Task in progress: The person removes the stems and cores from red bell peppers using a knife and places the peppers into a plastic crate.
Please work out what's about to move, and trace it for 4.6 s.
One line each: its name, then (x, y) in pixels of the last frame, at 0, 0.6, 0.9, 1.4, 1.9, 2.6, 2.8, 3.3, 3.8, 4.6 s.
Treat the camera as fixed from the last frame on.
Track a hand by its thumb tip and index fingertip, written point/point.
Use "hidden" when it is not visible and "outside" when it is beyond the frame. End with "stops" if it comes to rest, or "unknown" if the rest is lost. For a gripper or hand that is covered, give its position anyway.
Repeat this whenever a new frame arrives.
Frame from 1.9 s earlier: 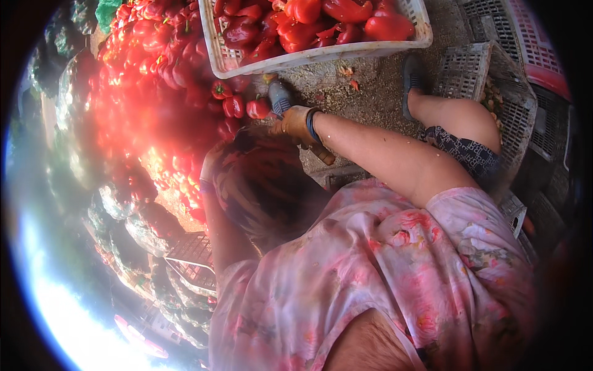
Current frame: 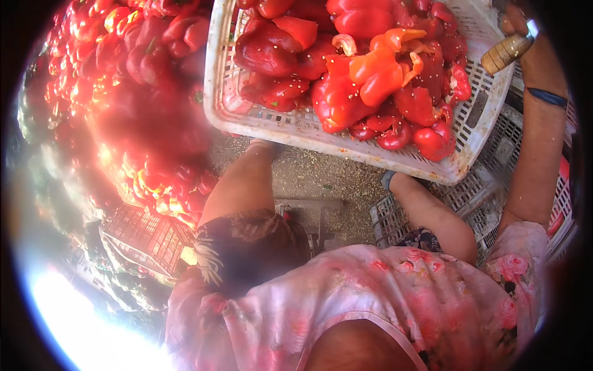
curved knife with wooden handle: hidden (491, 100) (441, 178) (414, 159) (279, 235) (397, 106) (415, 117) (429, 207) (428, 194) (436, 228)
red bell pepper: hidden (157, 162) (158, 156) (158, 168) (128, 236) (418, 111) (451, 128) (431, 132) (437, 155) (427, 226)
left hand: (275, 121)/(264, 119) (194, 167)/(185, 168) (167, 152)/(160, 157) (169, 163)/(157, 163) (200, 224)/(132, 237) (388, 141)/(360, 80) (407, 199)/(255, 14) (426, 132)/(405, 48) (418, 192)/(456, 123) (393, 272)/(466, 182)

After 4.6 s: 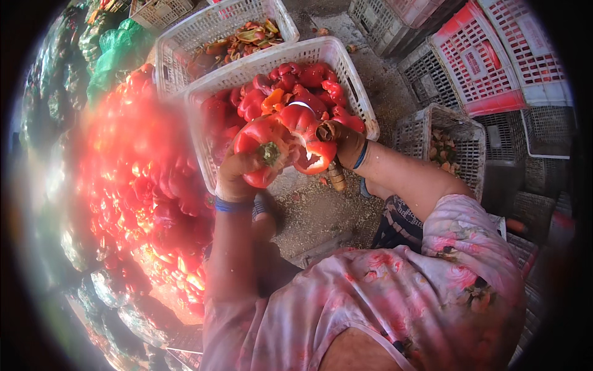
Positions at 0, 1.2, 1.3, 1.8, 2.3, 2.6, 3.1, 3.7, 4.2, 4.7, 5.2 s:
curved knife with wooden handle: (329, 158) (351, 88) (327, 92) (304, 136) (351, 105) (336, 106) (464, 143) hidden hidden (446, 112) (363, 150)
red bell pepper: (273, 147) (248, 130) (240, 137) (274, 134) (317, 113) (314, 102) (331, 88) (344, 98) (342, 92) (340, 97) (340, 97)
left hand: (254, 161)/(277, 122) (230, 124)/(251, 116) (222, 131)/(243, 118) (274, 127)/(277, 111) (303, 105)/(323, 97) (307, 85)/(318, 78) (343, 107)/(325, 103) (344, 86)/(338, 90) (344, 86)/(338, 84) (175, 195)/(164, 199) (174, 236)/(159, 233)
right hand: (305, 156)/(289, 135) (325, 55)/(336, 57) (307, 56)/(310, 64) (280, 127)/(277, 126) (331, 104)/(319, 94) (333, 122)/(335, 100) (450, 137)/(454, 133) (455, 166)/(453, 172) (452, 172)/(457, 174) (445, 92)/(432, 87) (346, 124)/(340, 124)

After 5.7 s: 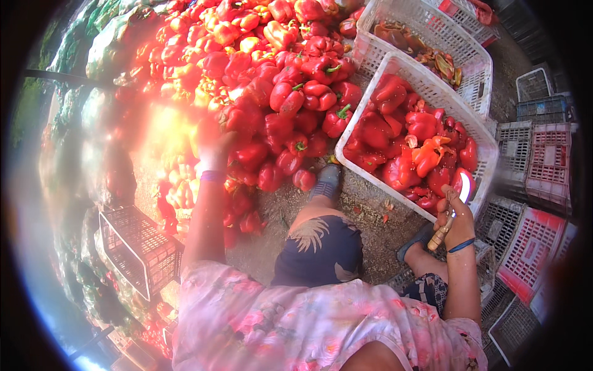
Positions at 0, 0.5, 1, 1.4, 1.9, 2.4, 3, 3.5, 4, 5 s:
curved knife with wooden handle: (451, 215) (480, 210) (492, 263) (475, 195) (454, 186) (488, 221) (479, 208) (469, 217) (458, 228) (414, 98)
red bell pepper: (211, 128) (443, 195) (454, 197) (448, 164) (440, 142) (456, 174) (452, 161) (437, 173) (429, 168) (385, 104)
left hand: (234, 132)/(216, 118) (455, 233)/(478, 199) (471, 219)/(468, 184) (471, 189)/(471, 149) (470, 163)/(467, 132) (477, 191)/(480, 151) (473, 175)/(472, 156) (454, 185)/(461, 164) (441, 155)/(449, 163) (409, 132)/(405, 121)
right hand: (454, 192)/(445, 190) (477, 218)/(489, 205) (486, 265)/(501, 255) (469, 206)/(493, 180) (452, 183)/(466, 160) (509, 196)/(488, 186) (482, 186)/(486, 166) (484, 190)/(463, 170) (467, 195)/(464, 168) (418, 100)/(418, 88)

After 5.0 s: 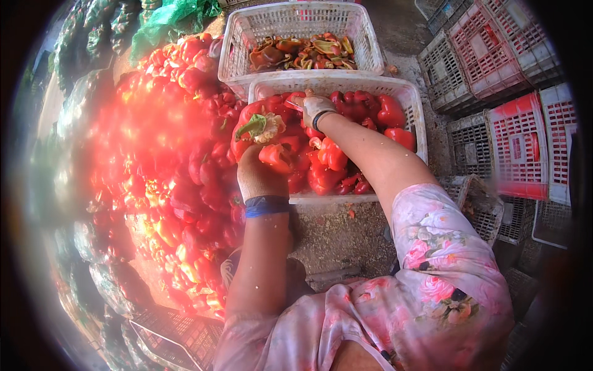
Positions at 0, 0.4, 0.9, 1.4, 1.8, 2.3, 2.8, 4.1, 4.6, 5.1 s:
curved knife with wooden handle: (296, 105) (355, 151) (368, 153) (401, 154) (391, 127) (421, 178) hidden (325, 158) (413, 166) (406, 158)
red bell pepper: (262, 137) (311, 130) (309, 147) (261, 102) (274, 98) (268, 107) stops
red bell pepper: hidden hidden hidden hidden hidden (176, 221) (170, 212) (300, 189) (360, 169) (386, 191)
left hand: (279, 154)/(271, 147) (315, 137)/(288, 124) (321, 153)/(312, 137) (270, 102)/(259, 92) (310, 95)/(299, 94) (401, 157)/(389, 157) (201, 201)/(189, 207) (296, 172)/(266, 148) (337, 162)/(321, 130) (364, 185)/(356, 147)
right hand: (300, 105)/(295, 93) (334, 133)/(325, 129) (349, 154)/(345, 133) (387, 139)/(381, 135) (367, 139)/(372, 119) (412, 156)/(411, 145) (494, 209)/(494, 208) (328, 182)/(330, 124) (382, 178)/(380, 132) (387, 174)/(368, 147)

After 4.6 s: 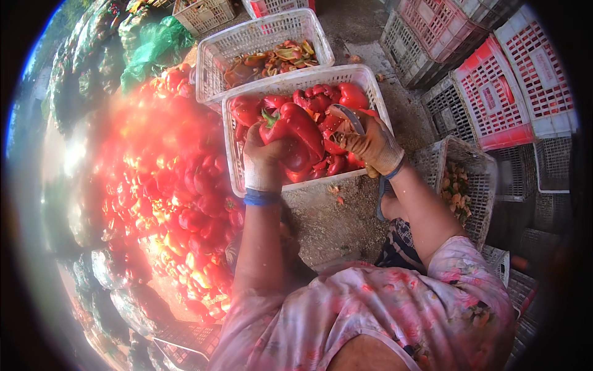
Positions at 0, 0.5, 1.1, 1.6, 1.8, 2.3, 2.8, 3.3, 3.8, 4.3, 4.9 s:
curved knife with wooden handle: (358, 130) (350, 125) (338, 116) (367, 124) (390, 117) (451, 142) (491, 175) (463, 157) (302, 163) (329, 127) (312, 123)
red bell pepper: (293, 134) (320, 150) (320, 135) (319, 135) (328, 150) (335, 155) (327, 158) stops
red bell pepper: hidden hidden hidden hidden hidden hidden hidden (210, 202) (265, 148) (293, 129) (293, 121)
left hand: (290, 139)/(277, 118) (320, 156)/(310, 126) (327, 143)/(321, 126) (327, 140)/(318, 130) (337, 155)/(327, 151) (345, 161)/(334, 152) (208, 191)/(192, 195) (214, 199)/(204, 207) (280, 166)/(231, 127) (283, 131)/(287, 110) (300, 127)/(286, 110)
right hand: (327, 144)/(322, 108) (330, 140)/(317, 123) (319, 122)/(328, 120) (370, 88)/(357, 96) (403, 76)/(387, 87) (461, 102)/(452, 115) (475, 166)/(478, 171) (456, 122)/(459, 127) (286, 141)/(278, 137) (302, 148)/(309, 93) (311, 131)/(305, 102)

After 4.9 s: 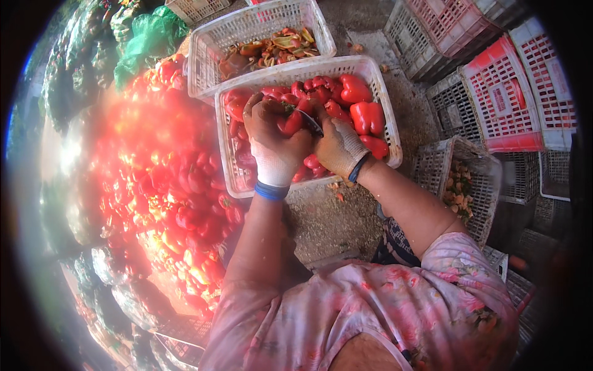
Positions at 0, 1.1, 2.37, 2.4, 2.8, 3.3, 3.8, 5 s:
curved knife with wooden handle: (311, 122) (326, 116) (357, 103) (352, 103) (325, 142) (329, 129) (328, 123) (348, 134)
red bell pepper: (289, 121) (307, 121) (296, 122) (298, 122) (299, 133) (299, 128) (295, 128) (250, 156)
left hand: (297, 126)/(281, 107) (298, 120)/(304, 112) (302, 115)/(287, 98) (304, 115)/(287, 99) (299, 116)/(292, 104) (284, 113)/(278, 104) (312, 135)/(303, 110) (265, 170)/(255, 162)
right hand: (310, 132)/(304, 98) (307, 140)/(309, 98) (324, 109)/(323, 92) (318, 112)/(318, 94) (308, 119)/(303, 118) (308, 103)/(308, 114) (304, 120)/(305, 115) (341, 98)/(337, 107)

